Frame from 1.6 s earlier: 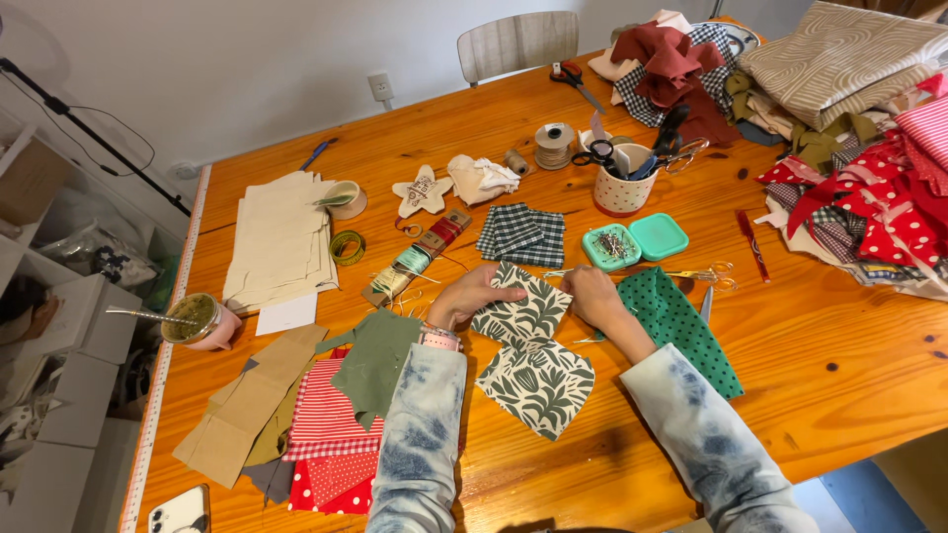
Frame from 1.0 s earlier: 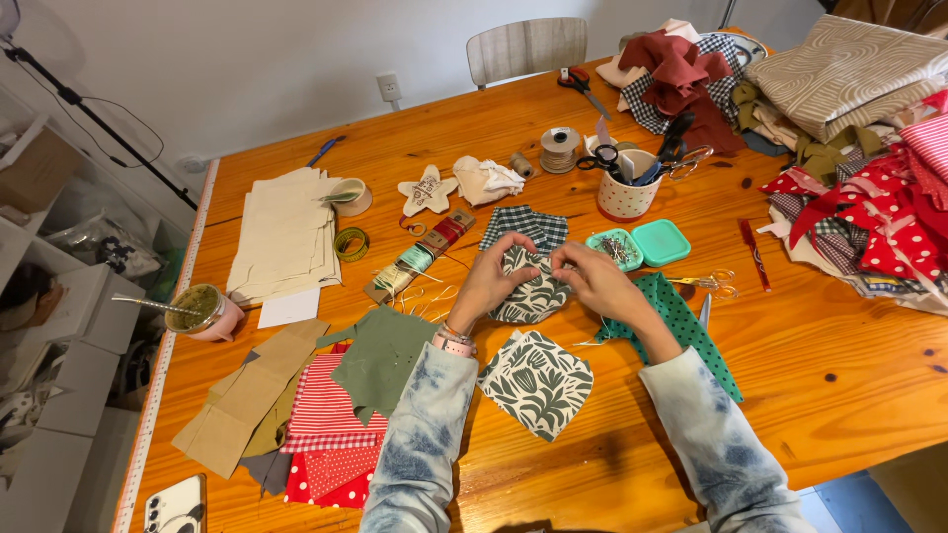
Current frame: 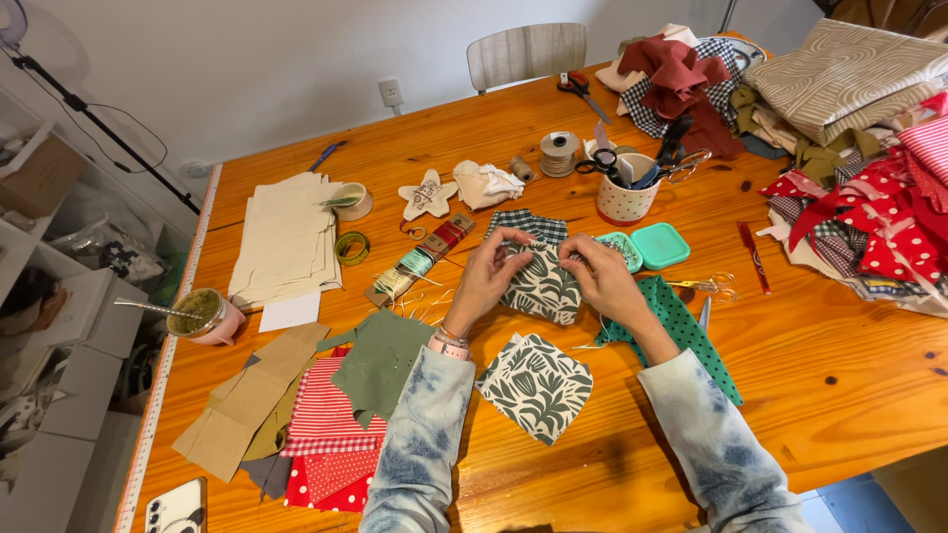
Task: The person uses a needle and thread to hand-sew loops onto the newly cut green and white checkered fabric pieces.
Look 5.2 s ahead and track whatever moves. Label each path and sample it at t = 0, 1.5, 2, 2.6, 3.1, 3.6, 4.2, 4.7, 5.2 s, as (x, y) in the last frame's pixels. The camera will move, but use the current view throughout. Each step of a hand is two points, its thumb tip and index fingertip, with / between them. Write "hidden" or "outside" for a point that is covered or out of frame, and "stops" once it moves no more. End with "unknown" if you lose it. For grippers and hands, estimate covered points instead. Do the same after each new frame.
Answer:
green and white leaf-print fabric piece: (541, 283) (543, 290) (544, 288) (548, 290) (552, 293) (553, 289) (556, 295) (559, 292) (543, 264)
left hand: (531, 254)/(528, 243) (550, 269)/(550, 253) (552, 284)/(548, 246) (550, 293)/(538, 232) (558, 293)/(536, 251) (561, 294)/(546, 258) (552, 300)/(542, 296) (565, 288)/(552, 288) (540, 261)/(550, 252)
right hand: (561, 259)/(560, 260) (568, 278)/(558, 283) (569, 275)/(554, 253) (560, 283)/(553, 277) (562, 279)/(555, 272) (562, 282)/(555, 281) (579, 265)/(574, 266) (578, 244)/(574, 242) (584, 266)/(573, 267)

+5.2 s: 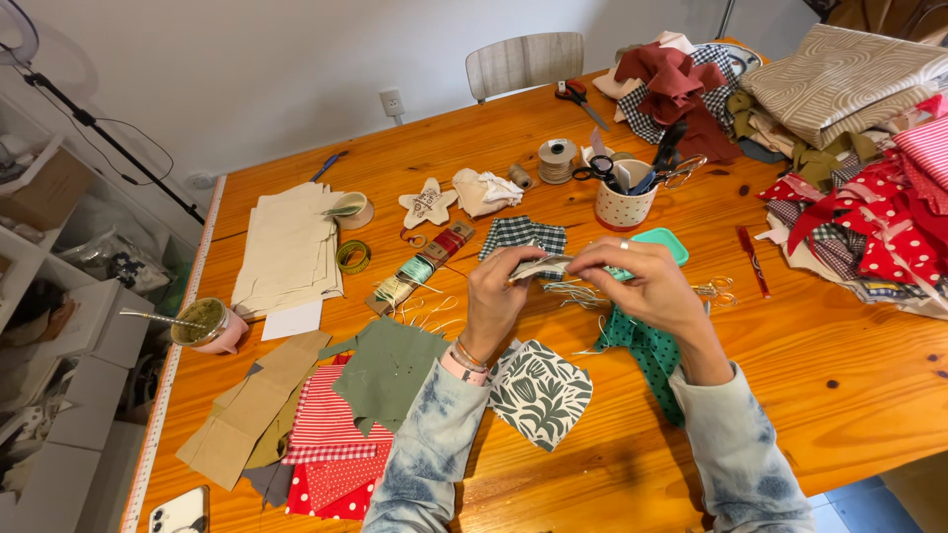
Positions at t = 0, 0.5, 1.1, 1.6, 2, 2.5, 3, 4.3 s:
green and white leaf-print fabric piece: (539, 268) (541, 261) (528, 265) (530, 266) (531, 262) (533, 265) (534, 265) (418, 348)
left hand: (537, 266)/(547, 256) (553, 268)/(544, 266) (542, 245)/(534, 252) (530, 263)/(528, 268) (541, 244)/(535, 253) (529, 261)/(525, 262) (540, 250)/(538, 251) (479, 319)/(464, 294)
right hand: (580, 270)/(568, 271) (584, 246)/(575, 233) (551, 277)/(551, 271) (544, 279)/(552, 276) (561, 255)/(562, 254) (557, 256)/(556, 256) (558, 251)/(562, 240) (526, 358)/(521, 340)

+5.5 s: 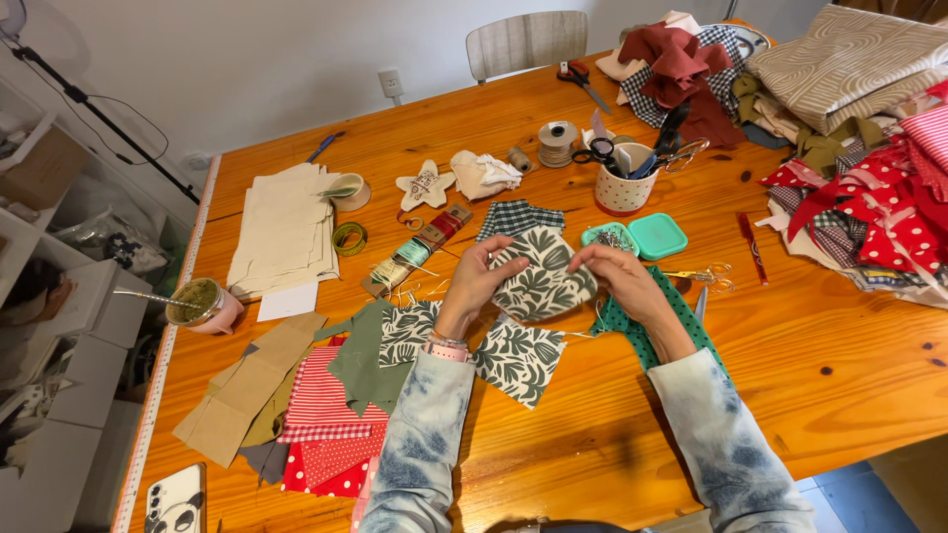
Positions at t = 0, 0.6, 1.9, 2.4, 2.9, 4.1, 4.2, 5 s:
green and white leaf-print fabric piece: (541, 274) (533, 321) (527, 333) (534, 318) (538, 304) (543, 271) (543, 274) (553, 299)
left hand: (532, 263)/(525, 247) (536, 317)/(528, 293) (524, 308)/(517, 299) (540, 287)/(539, 279) (542, 303)/(537, 287) (541, 279)/(550, 273) (544, 278)/(551, 273) (556, 285)/(549, 264)
right hand: (588, 263)/(569, 264) (577, 272)/(577, 261) (556, 312)/(548, 300) (543, 295)/(539, 289) (561, 273)/(550, 279) (558, 258)/(561, 259) (556, 259)/(558, 260) (559, 273)/(552, 274)

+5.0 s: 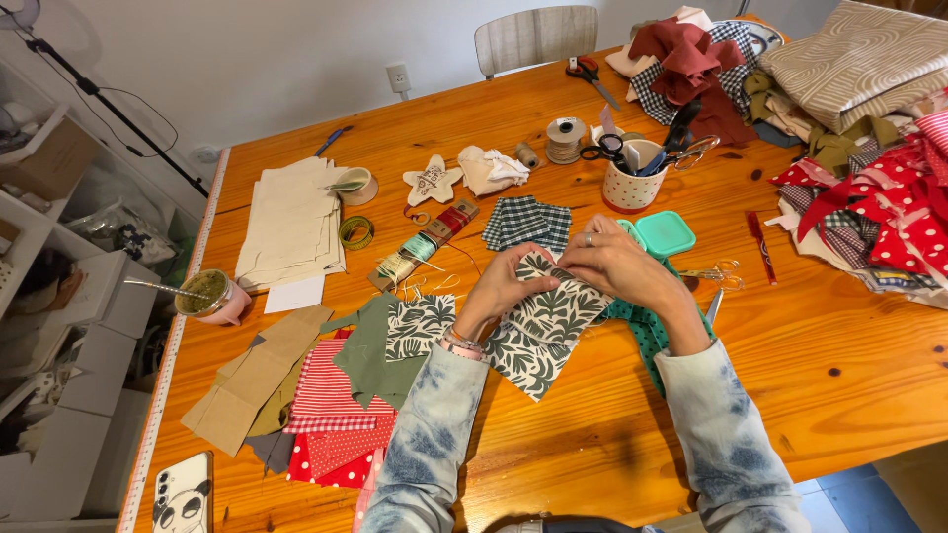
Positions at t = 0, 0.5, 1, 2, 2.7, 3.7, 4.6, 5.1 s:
green and white leaf-print fabric piece: (558, 296) (540, 268) (533, 260) (529, 255) (527, 268) (403, 329) stops
green and white leaf-print fabric piece: (530, 360) (530, 360) (530, 360) (530, 360) (530, 360) (512, 277) (536, 254) (540, 321)
left hand: (562, 283)/(555, 261) (548, 256)/(517, 237) (534, 250)/(501, 237) (536, 242)/(511, 234) (527, 249)/(505, 227) (480, 247)/(505, 264) (519, 253)/(512, 248) (542, 316)/(539, 301)
right hand: (565, 271)/(558, 271) (556, 267)/(561, 263) (548, 266)/(553, 263) (554, 243)/(555, 238) (545, 253)/(557, 217) (517, 284)/(521, 287) (540, 262)/(569, 214) (578, 255)/(573, 237)

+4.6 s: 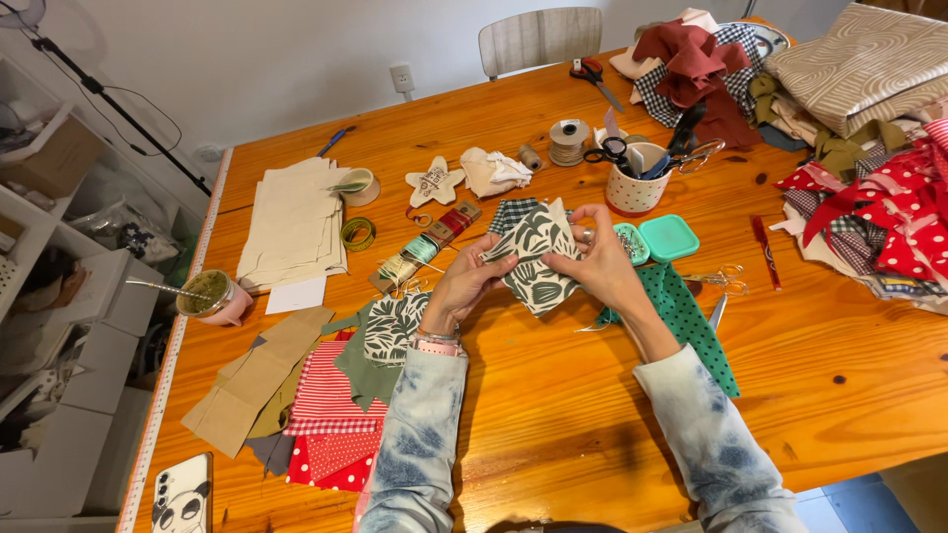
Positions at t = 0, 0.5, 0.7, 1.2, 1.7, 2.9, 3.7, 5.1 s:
green and white leaf-print fabric piece: (536, 258) (541, 323) (540, 343) (540, 342) (543, 340) (540, 306) (543, 294) (532, 282)
left hand: (520, 255)/(514, 250) (543, 317)/(540, 302) (542, 339)/(539, 317) (526, 311)/(520, 303) (535, 330)/(542, 302) (545, 304)/(540, 290) (549, 295)/(544, 277) (540, 282)/(530, 274)
right hand: (541, 264)/(571, 216) (580, 257)/(575, 238) (567, 273)/(569, 262) (565, 263)/(567, 262) (570, 273)/(567, 271) (558, 296)/(539, 292) (546, 288)/(547, 276) (578, 245)/(571, 216)

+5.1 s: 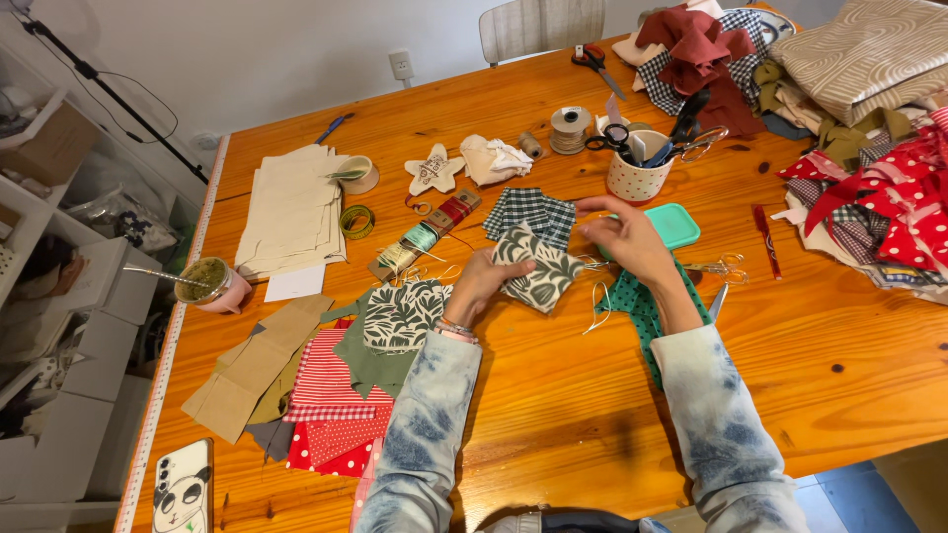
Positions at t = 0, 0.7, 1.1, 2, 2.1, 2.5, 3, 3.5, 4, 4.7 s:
green and white leaf-print fabric piece: (535, 268) (525, 250) (529, 242) (525, 237) (525, 239) (530, 237) (535, 238) (430, 304) (415, 314) (415, 314)
green and white checkered fabric pieces: (530, 213) (530, 213) (530, 213) (530, 213) (530, 213) (530, 213) (530, 213) (530, 213) (554, 209) (598, 206)
left hand: (543, 267)/(533, 260) (534, 247)/(518, 236) (541, 241)/(528, 236) (546, 238)/(538, 235) (547, 239)/(539, 237) (538, 229)/(535, 232) (536, 237)/(530, 231) (420, 287)/(402, 265) (529, 226)/(524, 203) (548, 195)/(554, 181)
right hand: (582, 230)/(575, 201) (617, 230)/(616, 230) (593, 213)/(604, 190) (558, 239)/(544, 236) (557, 239)/(543, 237) (549, 243)/(548, 228) (557, 239)/(554, 217) (553, 260)/(542, 249) (554, 280)/(549, 249) (637, 217)/(611, 200)

